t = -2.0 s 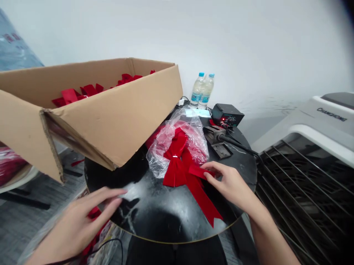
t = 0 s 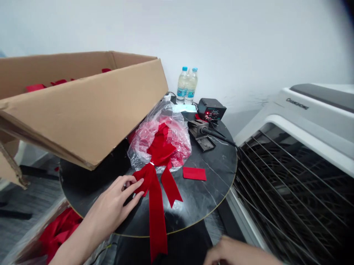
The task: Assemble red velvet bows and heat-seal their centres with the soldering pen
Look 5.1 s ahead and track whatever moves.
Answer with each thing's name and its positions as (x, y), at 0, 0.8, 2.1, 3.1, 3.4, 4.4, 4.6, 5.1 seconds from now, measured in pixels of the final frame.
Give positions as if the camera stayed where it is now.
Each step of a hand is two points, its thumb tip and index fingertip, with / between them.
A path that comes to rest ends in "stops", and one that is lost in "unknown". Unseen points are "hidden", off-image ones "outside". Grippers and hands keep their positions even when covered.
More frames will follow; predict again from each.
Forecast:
red velvet bow with silver tie: (152, 166) (154, 173) (154, 173) (153, 168) (159, 174) (170, 175) (170, 173) (172, 170)
small red velvet strip: (195, 174) (174, 146) (165, 154) (181, 181) (180, 174) (178, 172) stops
left hand: (142, 191)/(145, 181) (176, 157)/(176, 139) (158, 156)/(155, 156) (157, 171)/(165, 167) (162, 170)/(168, 177) (174, 176)/(170, 174) (173, 170)/(166, 174) (174, 169)/(167, 163)

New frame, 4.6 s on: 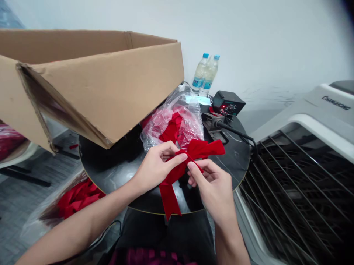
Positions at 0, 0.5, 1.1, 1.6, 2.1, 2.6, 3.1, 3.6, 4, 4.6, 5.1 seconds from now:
red velvet bow with silver tie: (185, 159) (187, 156) (186, 153) (185, 152) (184, 152) (181, 156) (184, 155) (183, 154) (197, 146) (181, 154) (173, 146)
small red velvet strip: (190, 159) (191, 158) (189, 154) (187, 152) (187, 154) (183, 156) (185, 155) (183, 156) hidden hidden hidden
left hand: (190, 156)/(181, 160) (190, 155)/(183, 149) (189, 146)/(178, 151) (187, 148)/(180, 149) (187, 146)/(179, 150) (180, 153)/(176, 151) (184, 154)/(181, 155) (184, 160)/(176, 141) (181, 147)/(176, 156) (182, 160)/(175, 159) (175, 145)/(167, 146)
right hand: (188, 162)/(189, 169) (191, 161)/(192, 168) (190, 160)/(190, 166) (189, 156)/(186, 158) (188, 158)/(190, 165) (186, 159)/(190, 166) (189, 157)/(192, 164) (185, 158)/(188, 164) (191, 159)/(191, 164) (182, 181)/(183, 161) (193, 201)/(184, 201)

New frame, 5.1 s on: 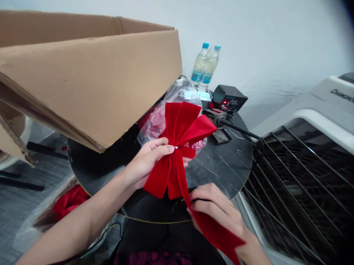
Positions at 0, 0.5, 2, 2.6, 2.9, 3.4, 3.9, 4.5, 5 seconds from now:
red velvet bow with silver tie: (176, 149) (182, 154) (182, 156) (183, 155) (181, 154) (180, 156) (179, 167) (182, 163) (182, 163)
left hand: (179, 149)/(169, 150) (184, 151)/(176, 154) (185, 165)/(181, 159) (186, 159)/(182, 151) (184, 156)/(179, 147) (179, 160)/(181, 152) (178, 171)/(174, 159) (181, 171)/(179, 153) (183, 163)/(179, 163)
right hand: (200, 209)/(191, 211) (199, 170)/(193, 162) (186, 159)/(189, 151) (186, 155)/(187, 154) (184, 155)/(184, 160) (182, 154)/(184, 158) (182, 164)/(187, 170) (185, 160)/(192, 170) (185, 161)/(192, 168)

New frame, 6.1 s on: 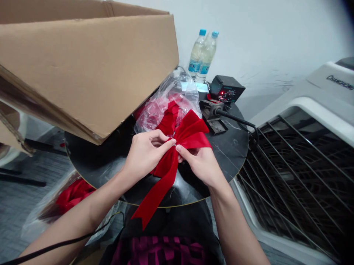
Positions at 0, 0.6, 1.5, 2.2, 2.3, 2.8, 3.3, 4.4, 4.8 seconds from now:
red velvet bow with silver tie: (176, 146) (178, 149) (177, 155) (175, 156) (175, 156) (177, 157) (178, 161) (182, 152) (187, 153)
left hand: (177, 141)/(170, 144) (176, 144)/(176, 148) (182, 152)/(174, 152) (178, 152)/(170, 146) (180, 153)/(169, 144) (180, 157)/(171, 144) (181, 165)/(173, 145) unknown
right hand: (176, 144)/(179, 152) (179, 146)/(183, 155) (179, 157)/(182, 159) (188, 166)/(180, 165) (188, 168)/(181, 169) (188, 169)/(179, 168) (185, 164)/(181, 163) (189, 152)/(186, 153) (194, 152)/(192, 153)

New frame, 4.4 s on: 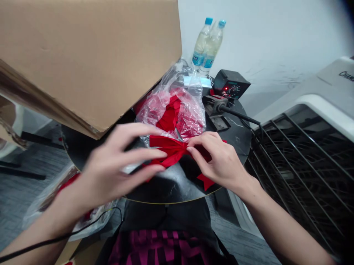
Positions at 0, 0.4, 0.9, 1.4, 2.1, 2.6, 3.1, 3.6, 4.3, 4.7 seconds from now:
red velvet bow with silver tie: (184, 149) (189, 150) (190, 151) (181, 157) (180, 154) (178, 154) (178, 149) (176, 140) (164, 143) (164, 143)
small red velvet strip: hidden hidden hidden hidden hidden hidden hidden hidden (194, 152) (186, 147)
right hand: (191, 149)/(188, 150) (196, 149)/(194, 150) (197, 150)/(195, 152) (188, 158)/(184, 160) (185, 153)/(182, 155) (181, 151)/(179, 151) (183, 160)/(179, 152) (178, 146)/(178, 144) (197, 157)/(196, 153) (187, 146)/(186, 153)

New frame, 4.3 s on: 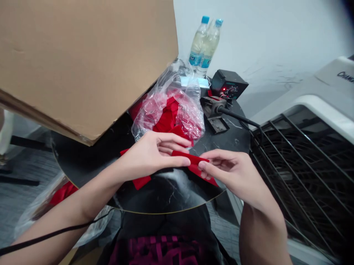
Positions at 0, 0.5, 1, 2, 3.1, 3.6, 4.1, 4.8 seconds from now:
small red velvet strip: (194, 160) (185, 154) (181, 155) (180, 190) hidden (221, 208) (240, 182) (186, 124)
left hand: (192, 166)/(191, 145) (185, 158)/(185, 150) (184, 160)/(181, 158) (184, 200)/(179, 194) unknown
right hand: (197, 165)/(195, 160) (185, 154)/(184, 159) (181, 161)/(180, 161) (178, 199)/(184, 202) unknown

